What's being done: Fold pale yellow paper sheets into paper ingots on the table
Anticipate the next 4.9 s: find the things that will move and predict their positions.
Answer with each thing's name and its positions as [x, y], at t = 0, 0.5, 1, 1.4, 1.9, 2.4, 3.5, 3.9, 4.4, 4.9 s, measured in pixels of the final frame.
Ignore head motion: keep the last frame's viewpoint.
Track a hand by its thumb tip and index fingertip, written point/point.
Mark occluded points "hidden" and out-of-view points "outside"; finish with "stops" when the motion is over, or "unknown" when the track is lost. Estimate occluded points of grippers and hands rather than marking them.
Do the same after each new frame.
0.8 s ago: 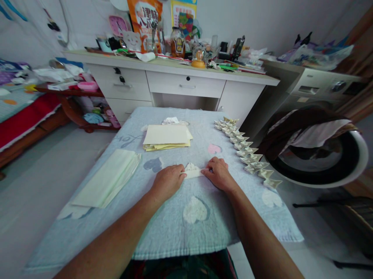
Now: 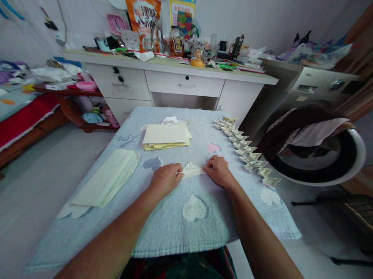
left hand: [182, 175]/[181, 175] [182, 175]/[181, 174] [181, 175]/[182, 172] [184, 175]/[188, 177] [181, 176]/[187, 176] [176, 170]/[178, 170] [179, 176]/[182, 170] [182, 179]/[190, 174] [185, 180]/[188, 170] [182, 167]/[182, 167]
right hand: [204, 168]/[207, 171] [204, 168]/[207, 171] [204, 168]/[206, 171] [204, 168]/[206, 167] [191, 173]/[191, 174] [185, 174]/[191, 172] [206, 170]/[209, 166] [207, 170]/[204, 165] [203, 170]/[199, 169] [195, 172]/[195, 174]

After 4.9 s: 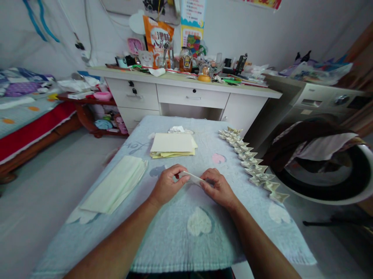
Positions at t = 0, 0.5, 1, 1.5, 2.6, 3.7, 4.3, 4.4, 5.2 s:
pale yellow folded paper piece: [193, 177] [192, 179] [191, 182] [192, 183] [190, 190] [193, 178] stops
left hand: [188, 176]/[188, 177] [194, 180]/[193, 181] [195, 183]/[194, 183] [194, 181]/[194, 183] [195, 182]/[191, 189] [196, 184]/[196, 177] [196, 184]/[196, 181] [197, 185]/[196, 183] [191, 174]/[191, 175]
right hand: [201, 183]/[200, 184] [196, 185]/[196, 184] [196, 181]/[195, 182] [196, 179]/[194, 179] [194, 180]/[197, 182] [201, 167]/[204, 171] [200, 171]/[202, 174] [204, 169]/[207, 174] [193, 175]/[193, 175]

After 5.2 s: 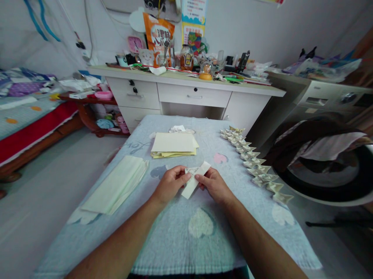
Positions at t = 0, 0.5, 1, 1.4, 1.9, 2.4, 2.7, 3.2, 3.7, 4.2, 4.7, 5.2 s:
pale yellow folded paper piece: [194, 178] [192, 181] [197, 177] [197, 175] [197, 174] [195, 179] [193, 181] [194, 183] [193, 182] [188, 188] [188, 185] [190, 176]
left hand: [192, 175]/[192, 175] [185, 168]/[186, 176] [200, 187]/[199, 175] [197, 184]/[197, 177] [196, 182]/[193, 172] [193, 184]/[192, 170] [191, 180]/[193, 167] [189, 181]/[194, 173] [188, 173]/[191, 168] [188, 173]/[187, 175] [187, 170]/[188, 170] [191, 174]/[190, 167]
right hand: [194, 176]/[194, 176] [193, 178]/[192, 177] [196, 174]/[197, 174] [196, 179]/[196, 173] [196, 179]/[200, 176] [198, 181]/[195, 175] [199, 182]/[194, 177] [200, 180]/[193, 176] [201, 179]/[192, 176] [194, 184]/[185, 178] [193, 177]/[194, 183] [197, 172]/[198, 178]

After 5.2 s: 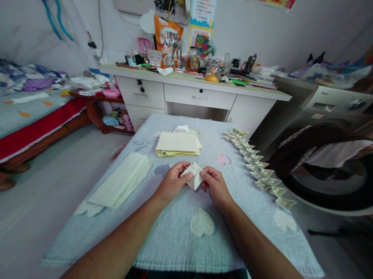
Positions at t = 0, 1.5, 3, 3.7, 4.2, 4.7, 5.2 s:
pale yellow folded paper piece: [194, 175] [192, 172] [192, 174] [193, 171] [195, 174] [194, 182] [190, 185]
left hand: [195, 174]/[194, 167] [195, 180]/[193, 164] [198, 182]/[194, 164] [195, 176]/[190, 163] [190, 171]/[194, 167] [194, 174]/[196, 174] [192, 176]/[192, 178]
right hand: [201, 172]/[202, 178] [199, 180]/[197, 179] [197, 178]/[197, 165] [201, 181]/[202, 160] [199, 177]/[196, 177] [199, 177]/[202, 174] [191, 185]/[194, 180]

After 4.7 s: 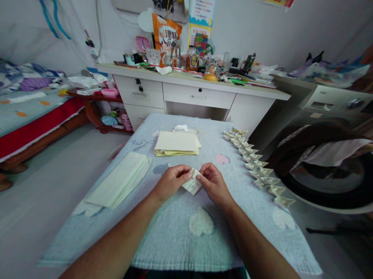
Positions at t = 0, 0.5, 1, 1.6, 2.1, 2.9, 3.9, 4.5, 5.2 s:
left hand: [193, 174]/[195, 173] [191, 175]/[191, 178] [190, 176]/[189, 178] [194, 176]/[192, 177] [194, 182]/[190, 178] [194, 176]/[192, 182] [193, 174]/[190, 180] [187, 175]/[191, 172] [187, 176]/[193, 175]
right hand: [198, 176]/[201, 173] [190, 184]/[193, 179] [193, 181]/[193, 182] [196, 175]/[197, 177] [196, 178]/[194, 182] [197, 177]/[197, 182] [197, 173]/[199, 179] [198, 174]/[198, 176] [195, 179]/[190, 179]

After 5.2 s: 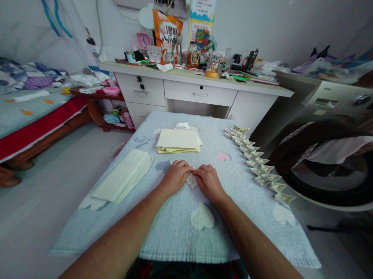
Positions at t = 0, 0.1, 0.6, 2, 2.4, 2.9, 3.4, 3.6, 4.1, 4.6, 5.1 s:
left hand: [188, 173]/[195, 172] [189, 173]/[195, 172] [189, 174]/[196, 169] [193, 188]/[196, 169] [193, 188]/[196, 169] [194, 187]/[196, 170] [194, 188]/[195, 170] [193, 188]/[195, 169] [193, 187]/[195, 170] [189, 177]/[190, 165] [179, 173]/[189, 164]
right hand: [196, 176]/[192, 175] [196, 176]/[192, 175] [198, 178]/[193, 170] [202, 177]/[205, 167] [194, 183]/[203, 167] [199, 179]/[205, 167] [199, 178]/[206, 167] [202, 177]/[205, 166] [201, 179]/[195, 176] [199, 181]/[194, 180] [201, 189]/[194, 177]

